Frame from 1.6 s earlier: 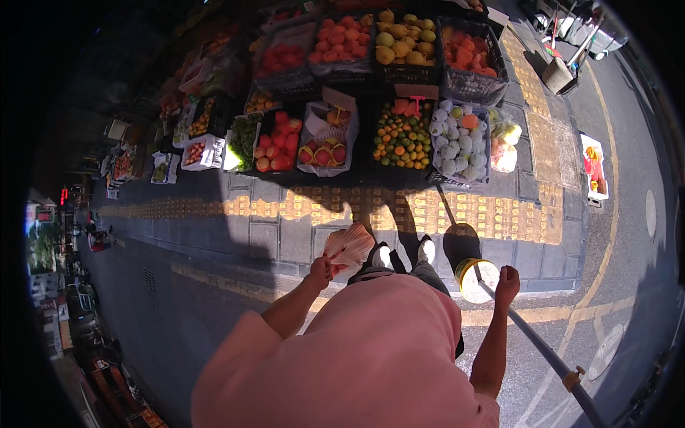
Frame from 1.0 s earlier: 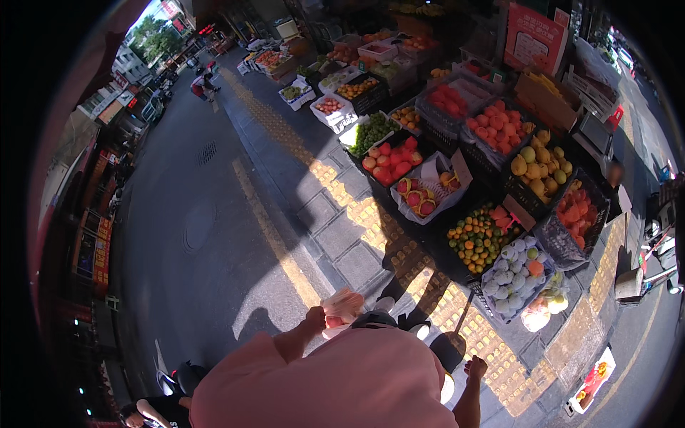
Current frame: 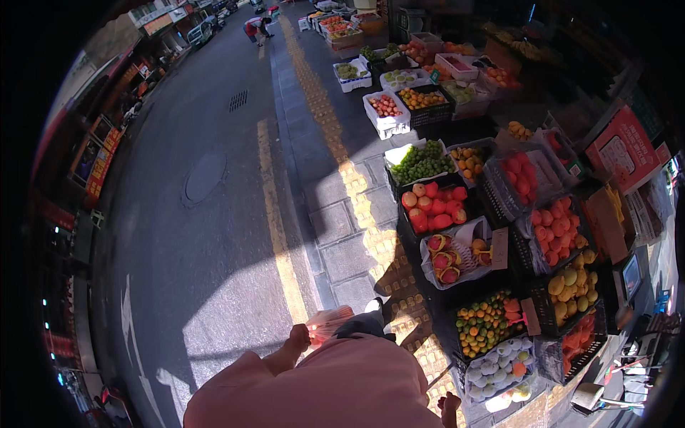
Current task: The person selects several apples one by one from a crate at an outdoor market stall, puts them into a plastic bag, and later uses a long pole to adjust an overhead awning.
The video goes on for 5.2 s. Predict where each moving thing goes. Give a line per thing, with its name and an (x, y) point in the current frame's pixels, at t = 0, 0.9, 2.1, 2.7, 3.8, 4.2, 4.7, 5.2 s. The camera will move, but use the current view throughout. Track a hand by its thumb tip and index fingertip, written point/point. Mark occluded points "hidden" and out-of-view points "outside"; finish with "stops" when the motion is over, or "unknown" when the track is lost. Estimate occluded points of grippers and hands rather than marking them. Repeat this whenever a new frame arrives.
clear plastic bag of apples: (327, 323) (300, 168) (303, 87) (315, 90) (320, 97) (321, 90) (324, 86) (323, 92)
left hand: (305, 328)/(300, 330) (282, 174)/(278, 175) (290, 85)/(286, 86) (297, 88)/(294, 87) (305, 99)/(304, 98) (307, 93)/(305, 93) (310, 89)/(308, 89) (309, 95)/(307, 95)
right hand: (446, 393)/(444, 396) (442, 142)/(443, 144) (424, 122)/(421, 124) (407, 106)/(406, 110) (416, 80)/(415, 83) (421, 89)/(421, 90) (417, 79)/(417, 81) (415, 78)/(415, 80)

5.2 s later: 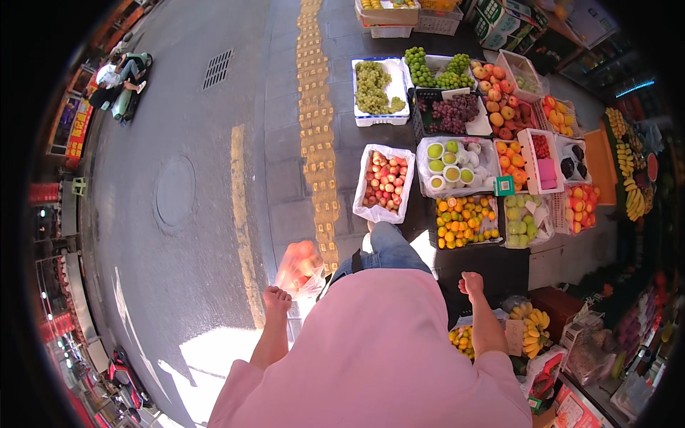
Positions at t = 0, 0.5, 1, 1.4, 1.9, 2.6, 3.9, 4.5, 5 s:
clear plastic bag of apples: (300, 269) (298, 277) (308, 255) (337, 238) (391, 236) (398, 355) outside outside outside
left hand: (276, 288)/(272, 295) (273, 293)/(269, 299) (278, 272)/(272, 277) (303, 234)/(292, 235) (376, 211)/(371, 205) (418, 346)/(420, 345) outside outside outside
right hand: (463, 271)/(461, 275) (449, 263)/(448, 267) (449, 266)/(447, 270) (438, 319)/(434, 320) (361, 367)/(357, 364) (280, 383)/(276, 381) outside outside outside

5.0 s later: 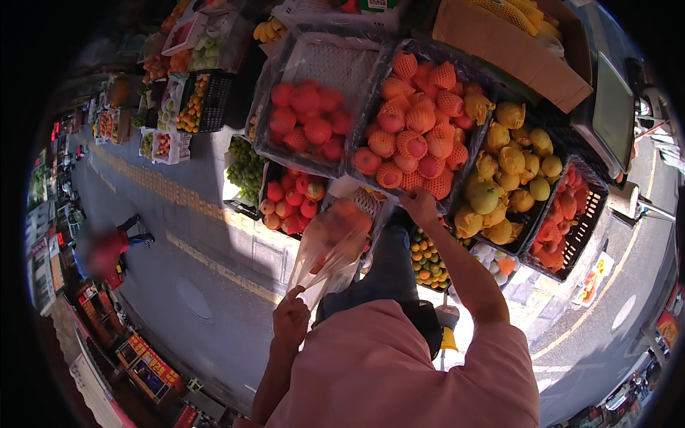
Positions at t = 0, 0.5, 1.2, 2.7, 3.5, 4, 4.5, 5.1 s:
clear plastic bag of apples: (334, 239) (350, 233) (346, 244) (350, 243) (336, 247) (330, 255) (325, 254) (324, 273)
bare red apple: hidden hidden hidden (420, 117) (466, 114) (478, 146) (319, 265) hidden
orange foam net sleeve: hidden hidden hidden (421, 103) (449, 94) (434, 101) stops
left hand: (300, 305)/(303, 292) (306, 304)/(312, 287) (309, 321)/(311, 305) (312, 316)/(317, 299) (300, 313)/(305, 296) (296, 311)/(302, 292) (293, 322)/(302, 291) (298, 322)/(304, 291)
right hand: (401, 197)/(409, 199) (397, 187)/(403, 191) (426, 109)/(430, 108) (411, 122)/(428, 111) (483, 110)/(462, 106) (491, 141)/(459, 138) (311, 289)/(311, 278) (346, 276)/(348, 270)

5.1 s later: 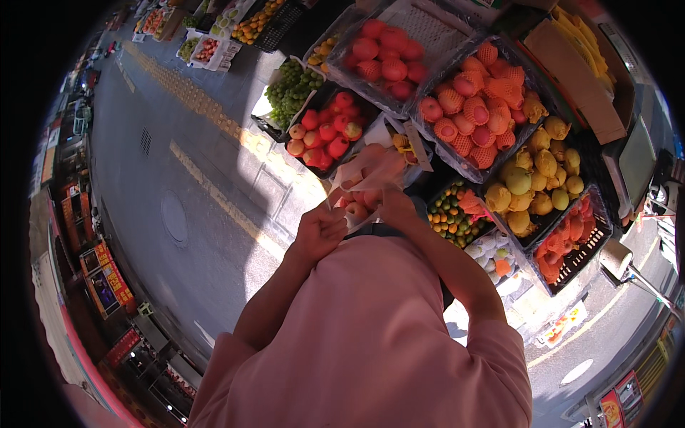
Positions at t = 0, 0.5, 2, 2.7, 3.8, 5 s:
clear plastic bag of apples: (366, 184) (332, 183) (261, 225) (287, 225) (280, 227) (394, 173)
left hand: (333, 216)/(349, 187) (286, 221)/(306, 192) (216, 287)/(229, 255) (223, 295)/(234, 271) (223, 286)/(240, 269) (286, 230)/(301, 220)
right hand: (378, 202)/(380, 199) (392, 137)/(391, 146) (308, 191)/(307, 183) (339, 209)/(329, 193) (336, 207)/(322, 181) (464, 161)/(476, 151)

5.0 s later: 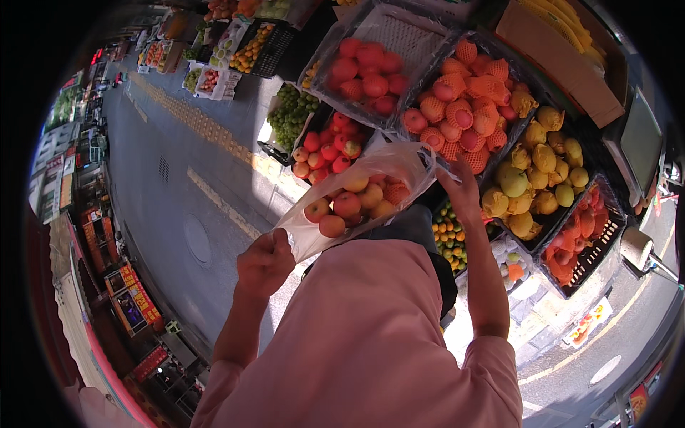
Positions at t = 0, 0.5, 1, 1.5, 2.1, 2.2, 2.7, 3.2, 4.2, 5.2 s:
clear plastic bag of apples: (362, 197) (309, 205) (245, 218) (249, 232) (267, 244) (269, 247) (274, 248) (273, 243) (278, 215) (368, 173)
left hand: (264, 258)/(275, 249) (263, 237)/(265, 238) (221, 250)/(236, 235) (208, 276)/(218, 250) (213, 309)/(214, 287) (215, 312)/(215, 290) (214, 317)/(216, 296) (214, 308)/(219, 290) (254, 262)/(272, 226) (305, 237)/(314, 213)
right hand: (441, 172)/(457, 159) (330, 224)/(328, 229) (295, 188)/(289, 181) (353, 159)/(347, 165) (277, 226)/(287, 220) (280, 228)/(290, 219) (336, 214)/(341, 211) (329, 199)/(335, 195) (265, 250)/(273, 247) (478, 131)/(490, 129)

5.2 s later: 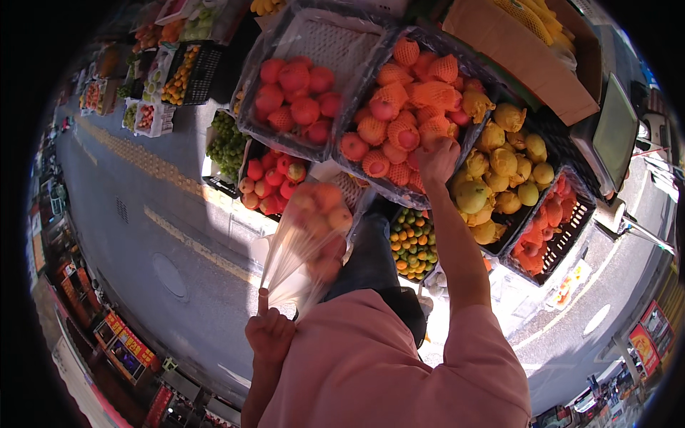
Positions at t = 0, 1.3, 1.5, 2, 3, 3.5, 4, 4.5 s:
clear plastic bag of apples: (310, 233) (307, 241) (313, 233) (320, 231) (321, 230) (309, 236) (322, 229) (327, 233)
orange foam net sleeve: (433, 95) (433, 95) (433, 95) (440, 74) (420, 61) stops
apple in orange foam net: hidden hidden hidden (408, 124) (398, 146) (307, 285) hidden hidden
left hand: (264, 317)/(266, 291) (276, 316)/(270, 286) (278, 314)/(274, 285) (282, 312)/(280, 283) (283, 311)/(283, 282) (288, 311)/(287, 276) stops
right hand: (427, 146)/(441, 141) (357, 198)/(364, 181) (394, 147)/(412, 123) (441, 130)/(444, 125) (395, 157)/(399, 138) (311, 277)/(307, 266) (351, 229)/(350, 224) (411, 145)/(422, 125)

